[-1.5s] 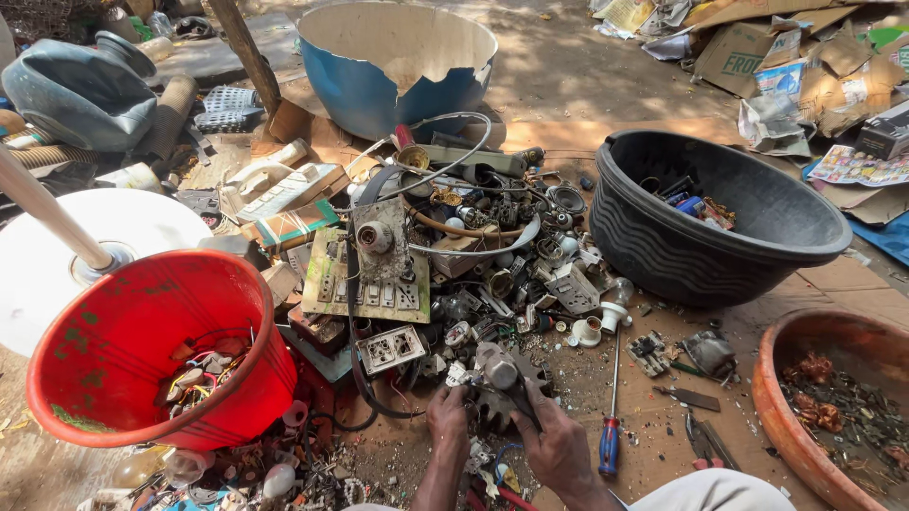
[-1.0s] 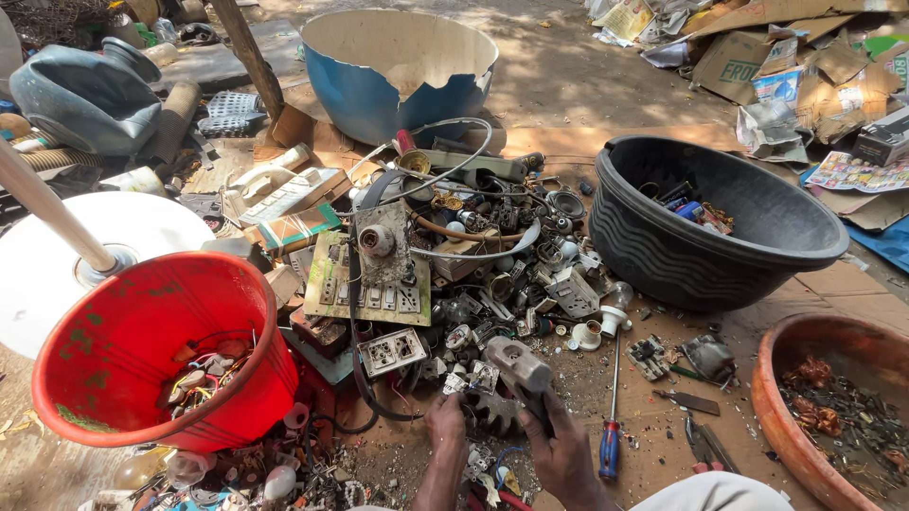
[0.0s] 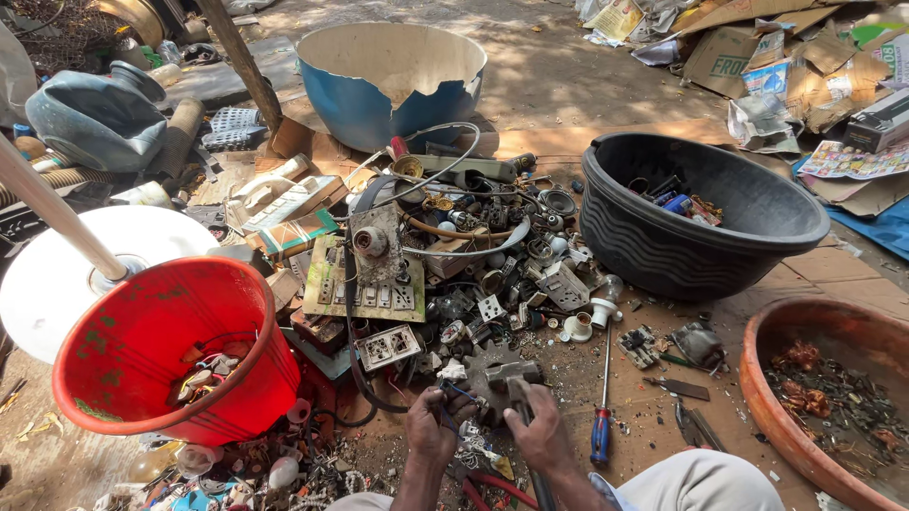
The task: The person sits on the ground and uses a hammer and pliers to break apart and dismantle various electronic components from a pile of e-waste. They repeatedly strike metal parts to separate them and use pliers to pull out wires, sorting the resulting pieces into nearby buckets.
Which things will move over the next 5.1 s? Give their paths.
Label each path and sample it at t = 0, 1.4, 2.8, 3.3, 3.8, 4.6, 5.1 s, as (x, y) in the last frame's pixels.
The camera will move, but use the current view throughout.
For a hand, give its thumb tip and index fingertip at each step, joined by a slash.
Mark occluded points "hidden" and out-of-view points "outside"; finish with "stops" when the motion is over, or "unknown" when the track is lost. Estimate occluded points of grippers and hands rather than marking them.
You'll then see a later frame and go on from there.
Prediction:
steel hammer with dark handle: (523, 407) (529, 426) stops
white electrical socket with blue wires: (453, 397) (466, 461) (458, 473) (461, 477) (458, 460) (443, 470) (442, 471)
left hand: (436, 392)/(446, 384) (449, 429)/(440, 435) (452, 427)/(447, 434) (470, 432)/(456, 456) (464, 427)/(455, 422) (427, 425)/(430, 431) (413, 432)/(418, 441)
right hand: (509, 410)/(515, 382) (482, 448)/(482, 470) (456, 488)/(450, 492) (457, 499)/(485, 503) (451, 483)/(466, 499) (445, 508)/(457, 509) (447, 507)/outside

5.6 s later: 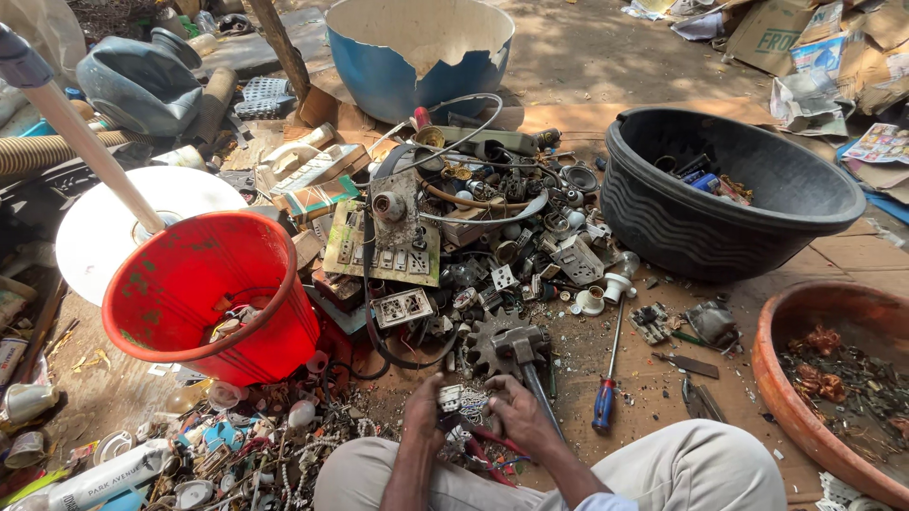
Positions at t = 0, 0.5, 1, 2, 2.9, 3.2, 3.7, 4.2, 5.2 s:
steel hammer with dark handle: (533, 380) (530, 379) (517, 368) (517, 361) (505, 388) (535, 376) (524, 374) stops
white electrical socket with blue wires: (453, 400) (449, 367) (447, 362) (447, 366) (448, 379) (443, 370) (473, 380) (515, 451) (754, 442)
left hand: (446, 381)/(445, 386) (457, 359)/(455, 362) (460, 358)/(456, 360) (456, 362)/(449, 367) (455, 365)/(443, 358) (452, 366)/(440, 363) (478, 366)/(468, 368) (452, 353)/(452, 366) (508, 410)/(517, 408)
right hand: (491, 403)/(485, 390) (523, 379)/(536, 374) (507, 375)/(511, 376) (511, 374)/(516, 366) (500, 390)/(507, 388) (524, 377)/(530, 386) (492, 396)/(502, 412) (527, 445)/(517, 436) (800, 474)/(777, 460)

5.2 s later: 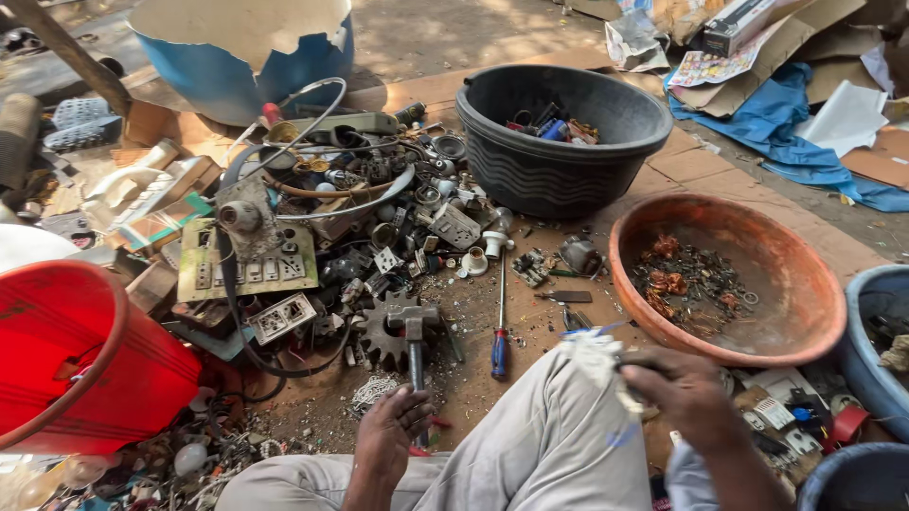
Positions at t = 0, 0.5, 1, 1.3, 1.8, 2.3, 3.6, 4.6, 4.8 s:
pliers with curved red handles: (425, 434) (425, 434) (425, 434) (425, 434) (425, 434) (425, 434) (462, 416) (432, 339) (428, 343)
bundle of white bead string: (375, 390) (375, 390) (375, 390) (375, 390) (375, 390) (375, 390) (375, 390) (282, 405) (61, 496)
small metal contact piece: hidden hidden (413, 387) (380, 359) (391, 347) (397, 351) hidden hidden hidden
left hand: (398, 391)/(408, 387) (376, 402)/(385, 401) (410, 391)/(421, 381) (375, 362)/(379, 358) (382, 350)/(386, 347) (387, 351)/(393, 345) (346, 356)/(348, 358) (226, 405)/(237, 400) outside
right hand: (633, 375)/(617, 368) (804, 377)/(825, 364) (423, 383)/(402, 371) (436, 346)/(437, 332) (400, 351)/(399, 346) (403, 350)/(402, 356) (440, 399)/(470, 394) (429, 336)/(445, 344) (425, 340)/(440, 346)

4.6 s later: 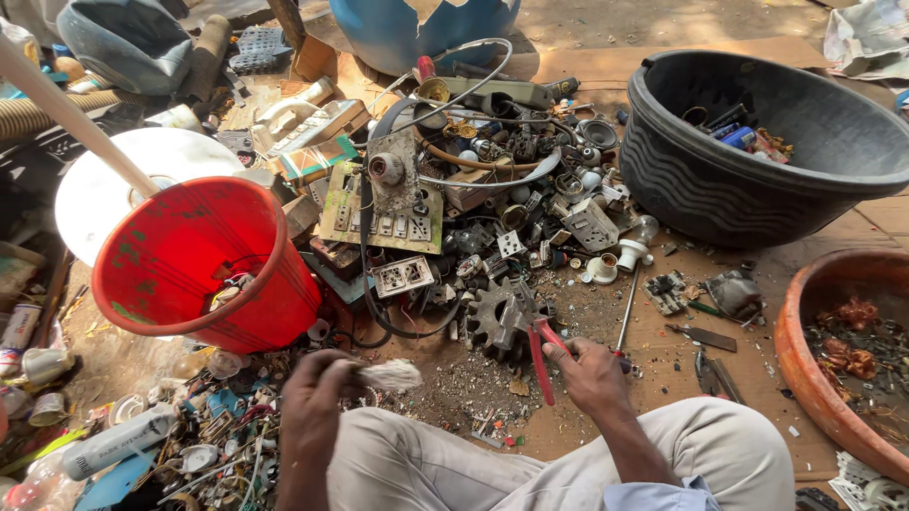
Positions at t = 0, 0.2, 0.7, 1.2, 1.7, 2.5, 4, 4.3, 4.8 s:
pliers with curved red handles: (538, 345) (533, 349) (521, 410) (575, 376) stops
metal snips with red and black handles: (714, 378) (714, 378) (714, 378) (714, 378) (707, 376) (790, 351) (515, 383) (494, 396) (492, 395)
bundle of white bead string: (388, 375) (196, 403) hidden hidden hidden hidden (166, 398) stops
small metal contact piece: hidden hidden (455, 348) (457, 348) (463, 343) (491, 369) (458, 326) (464, 334) (462, 342)
left hand: (341, 362)/(350, 360) (177, 445)/(137, 443) (450, 349)/(452, 343) (454, 347)/(455, 343) (460, 345)/(460, 344) (486, 369)/(487, 362) (437, 327)/(440, 323) (453, 330)/(456, 330) (454, 333)/(453, 333)
right hand: (546, 347)/(557, 358) (541, 351)/(552, 359) (534, 423)/(549, 410) (583, 325)/(583, 323) (712, 404)/(726, 412) (813, 394)/(819, 378) (529, 422)/(502, 373) (504, 431)/(490, 406) (504, 430)/(485, 411)

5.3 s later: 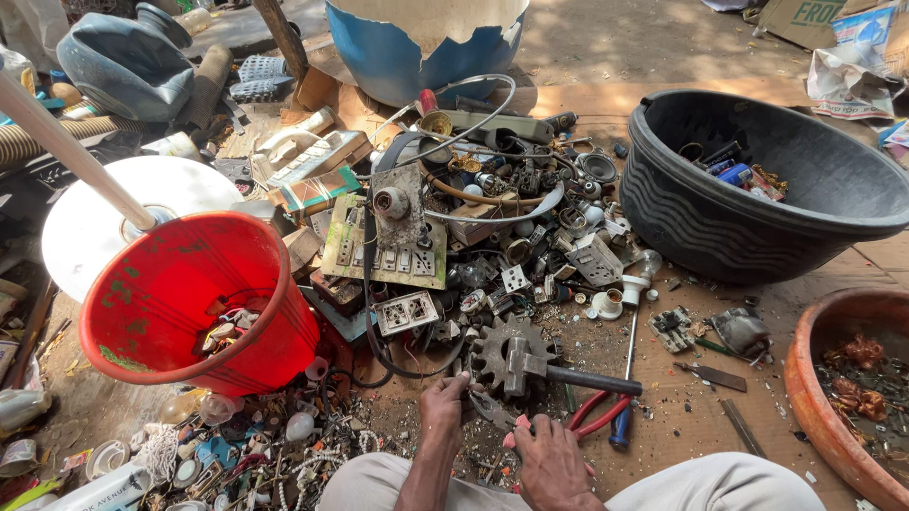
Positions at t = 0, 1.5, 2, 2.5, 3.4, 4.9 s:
right hand: (533, 454)/(522, 435) (534, 452)/(525, 427) (526, 464)/(513, 438) (518, 479)/(512, 451) (533, 450)/(524, 427) (531, 461)/(515, 432)

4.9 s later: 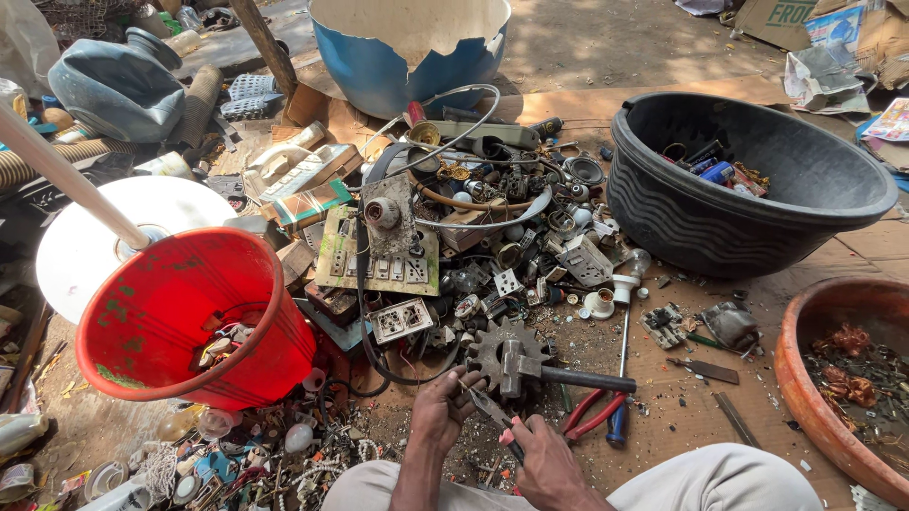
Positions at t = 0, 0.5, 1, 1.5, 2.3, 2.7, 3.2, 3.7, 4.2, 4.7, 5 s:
metal snips with red and black handles: (507, 430) (510, 434) (505, 471) (505, 471) (505, 471) (505, 471) (505, 471) (505, 471) (505, 471) (505, 471) (494, 459)
small metal contact piece: (467, 382) (458, 379) (500, 408) (504, 413) (507, 409) (506, 406) (508, 400) (448, 385) (461, 384) (480, 387) (470, 382)
left hand: (452, 372)/(462, 369) (447, 370)/(447, 376) (497, 391)/(504, 396) (504, 395)/(505, 398) (504, 400)/(506, 402) (503, 394)/(506, 403) (498, 393)/(501, 400) (435, 377)/(450, 388) (459, 386)/(465, 391) (478, 382)/(482, 381) (464, 378)/(467, 369)
right hand: (528, 464)/(511, 435) (519, 469)/(515, 448) (503, 417)/(496, 433) (508, 418)/(503, 425) (513, 416)/(515, 412) (510, 412)/(507, 406) (520, 408)/(519, 403) (510, 422)/(513, 430) (508, 416)/(513, 430) (508, 422)/(506, 418) (501, 491)/(515, 467)

